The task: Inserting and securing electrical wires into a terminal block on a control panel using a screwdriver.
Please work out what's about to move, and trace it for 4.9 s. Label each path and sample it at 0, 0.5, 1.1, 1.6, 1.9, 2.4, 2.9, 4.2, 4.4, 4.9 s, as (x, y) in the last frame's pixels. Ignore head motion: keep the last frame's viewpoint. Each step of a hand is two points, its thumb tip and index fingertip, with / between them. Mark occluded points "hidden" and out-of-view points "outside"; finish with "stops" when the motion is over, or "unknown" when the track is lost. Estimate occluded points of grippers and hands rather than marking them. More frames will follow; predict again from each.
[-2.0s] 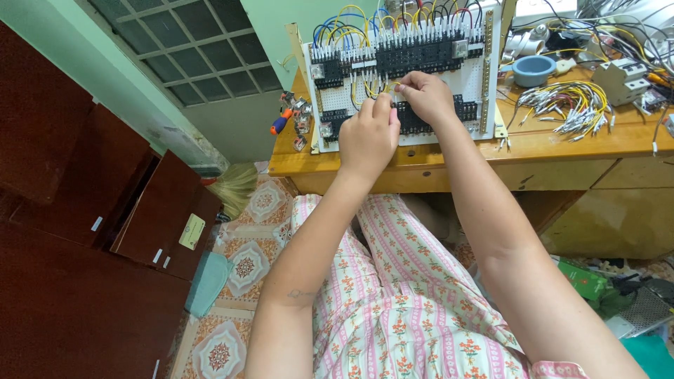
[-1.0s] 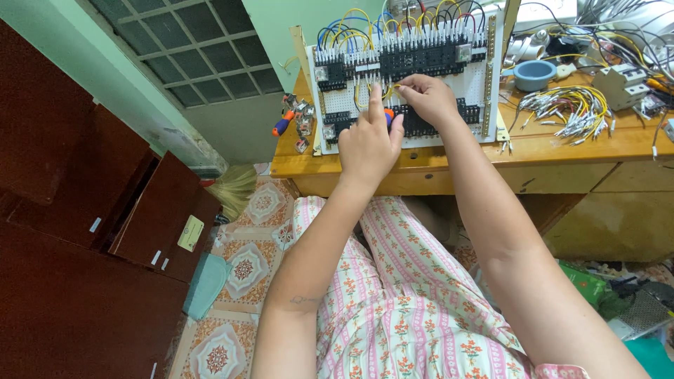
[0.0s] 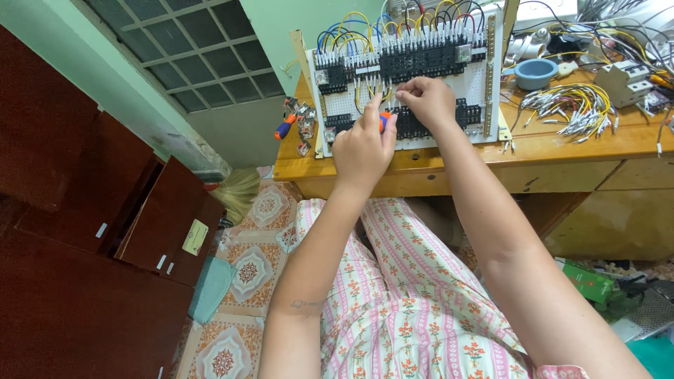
orange and blue screwdriver: (384, 120) (348, 218) (338, 224) (403, 277) (390, 285) (376, 296) (383, 306) (314, 212) (311, 214) (351, 162)
short yellow wire with white ends: (394, 88) (399, 87) (457, 203) (430, 255) (424, 263) (417, 283) (423, 308) hidden hidden hidden
left hand: (392, 117)/(378, 94) (331, 212)/(336, 204) (331, 228)/(336, 220) (435, 277)/(430, 252) (413, 269)/(413, 261) (401, 289)/(403, 283) (406, 308)/(410, 306) (329, 212)/(325, 199) (328, 214)/(320, 199) (356, 170)/(339, 158)
right hand: (402, 96)/(403, 92) (406, 84)/(405, 82) (471, 205)/(473, 192) (436, 265)/(436, 253) (433, 273)/(436, 249) (434, 296)/(426, 287) (448, 315)/(434, 315) (595, 96)/(591, 88) (591, 99)/(598, 86) (458, 83)/(457, 78)

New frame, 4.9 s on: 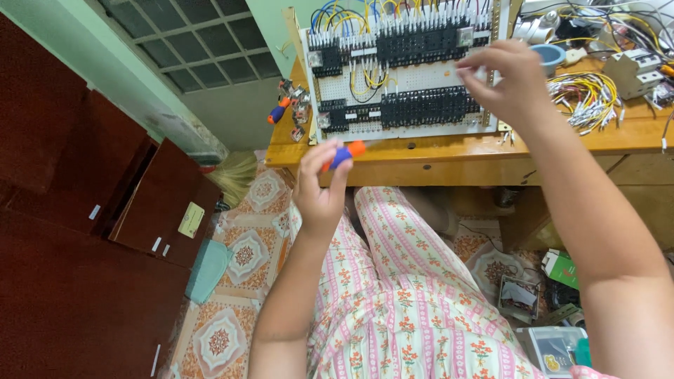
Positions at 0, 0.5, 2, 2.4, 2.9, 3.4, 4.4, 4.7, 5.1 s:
orange and blue screwdriver: (345, 154) (368, 109) (380, 101) (378, 101) (376, 104) (375, 104) (382, 107) (380, 107) (385, 103)
short yellow wire with white ends: hidden (378, 81) (385, 76) (383, 77) (383, 81) (385, 77) (391, 70) (387, 74) (384, 73)
left hand: (351, 162)/(333, 150) (373, 122)/(365, 109) (382, 113)/(368, 70) (381, 110)/(366, 76) (378, 110)/(368, 91) (378, 117)/(373, 95) (386, 119)/(379, 99) (384, 119)/(379, 98) (387, 117)/(385, 94)
right hand: (462, 71)/(461, 65) (390, 83)/(392, 79) (393, 79)/(395, 81) (391, 79)/(393, 81) (389, 83)/(392, 82) (393, 78)/(392, 76) (398, 81)/(397, 75) (397, 86)/(393, 72) (398, 85)/(390, 72)

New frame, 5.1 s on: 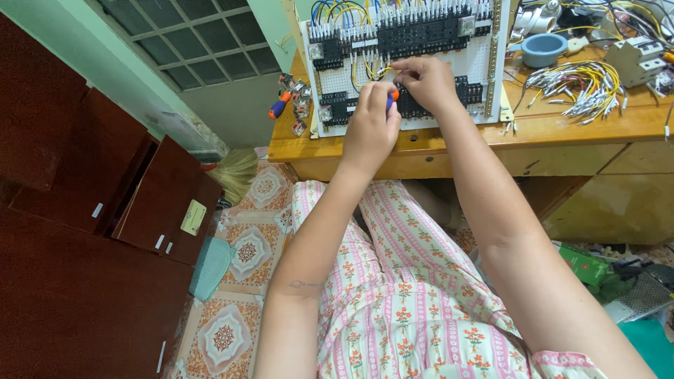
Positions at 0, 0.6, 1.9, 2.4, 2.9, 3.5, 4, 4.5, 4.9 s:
left hand: (394, 112)/(391, 88) (394, 111)/(393, 88) (392, 109)/(393, 89) (394, 97)/(386, 79) (400, 90)/(382, 72) (397, 103)/(397, 73) (403, 98)/(399, 78) (399, 100)/(388, 71) (399, 95)/(386, 75)

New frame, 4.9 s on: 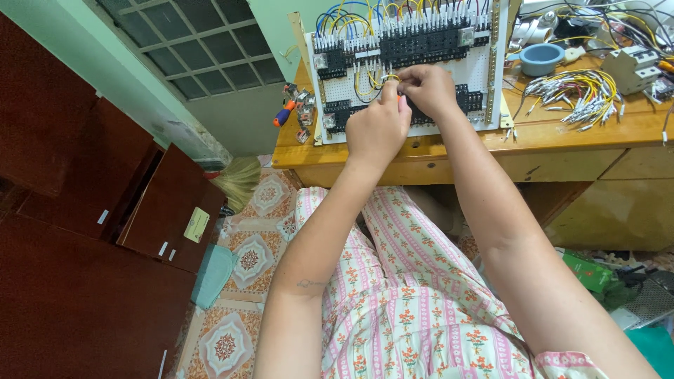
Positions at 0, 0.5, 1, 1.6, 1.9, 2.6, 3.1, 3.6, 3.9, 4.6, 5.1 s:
orange and blue screwdriver: (400, 97) (381, 119) (363, 140) (318, 223) (321, 224) (322, 220) (321, 221) (320, 221) (318, 224) (306, 145) (313, 62)
short yellow wire with white ends: (393, 76) (394, 72) (395, 75) (396, 86) (492, 40) (619, 69) (614, 79) hidden hidden hidden hidden
left hand: (399, 101)/(387, 82) (400, 112)/(393, 78) (352, 153)/(349, 132) (332, 231)/(328, 215) (333, 235)/(331, 217) (334, 233)/(333, 214) (334, 232)/(332, 213) (333, 233)/(321, 206) (334, 232)/(321, 213) (309, 150)/(296, 144) (310, 55)/(292, 47)
right hand: (402, 88)/(400, 79) (405, 86)/(402, 78) (402, 88)/(402, 80) (400, 95)/(399, 86) (493, 52)/(496, 43) (632, 77)/(629, 73) (619, 84)/(620, 87) (513, 70)/(506, 72) (408, 110)/(403, 98) (361, 117)/(366, 100) (351, 97)/(352, 83)

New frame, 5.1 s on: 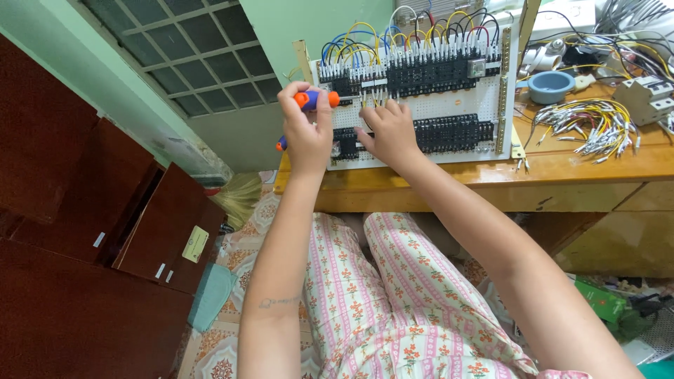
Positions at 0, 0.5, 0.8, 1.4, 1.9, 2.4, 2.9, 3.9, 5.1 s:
orange and blue screwdriver: (324, 99) (333, 93) (334, 92) (338, 94) (344, 97) (345, 97) (343, 98) (337, 95) (343, 105)
left hand: (322, 93)/(304, 84) (339, 90)/(321, 74) (342, 91)/(325, 77) (347, 96)/(332, 81) (353, 103)/(341, 86) (346, 107)/(343, 88) (341, 101)/(339, 87) (347, 108)/(352, 99) (345, 123)/(347, 113)
right hand: (359, 128)/(361, 114) (366, 116)/(366, 111) (369, 115)/(367, 107) (364, 115)/(369, 117) stops

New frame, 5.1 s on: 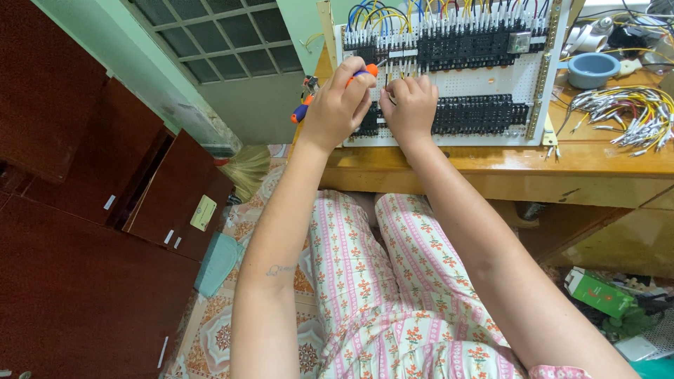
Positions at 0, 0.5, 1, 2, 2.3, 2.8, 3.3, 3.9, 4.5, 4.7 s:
orange and blue screwdriver: (365, 72) (370, 56) (371, 55) (373, 56) (378, 61) (379, 60) (401, 66) (417, 59) (410, 54) (412, 54)
short black wire with white ends: (390, 97) (389, 97) (389, 96) (399, 107) (418, 89) (430, 82) (431, 82) (429, 84) (425, 86) (420, 85)
left hand: (366, 92)/(369, 80) (367, 63)/(370, 43) (365, 59)/(367, 38) (369, 62)/(372, 29) (377, 69)/(382, 40) (377, 69)/(381, 46) (399, 77)/(403, 53) (414, 64)/(424, 42) (413, 45)/(407, 20) (411, 52)/(409, 12)
right hand: (386, 90)/(390, 90) (385, 90)/(389, 89) (386, 90)/(389, 91) (403, 113)/(407, 112) (422, 74)/(414, 102) (426, 88)/(426, 85) (422, 86)/(425, 85) (419, 87)/(425, 87) (421, 91)/(423, 92) (416, 90)/(423, 93)

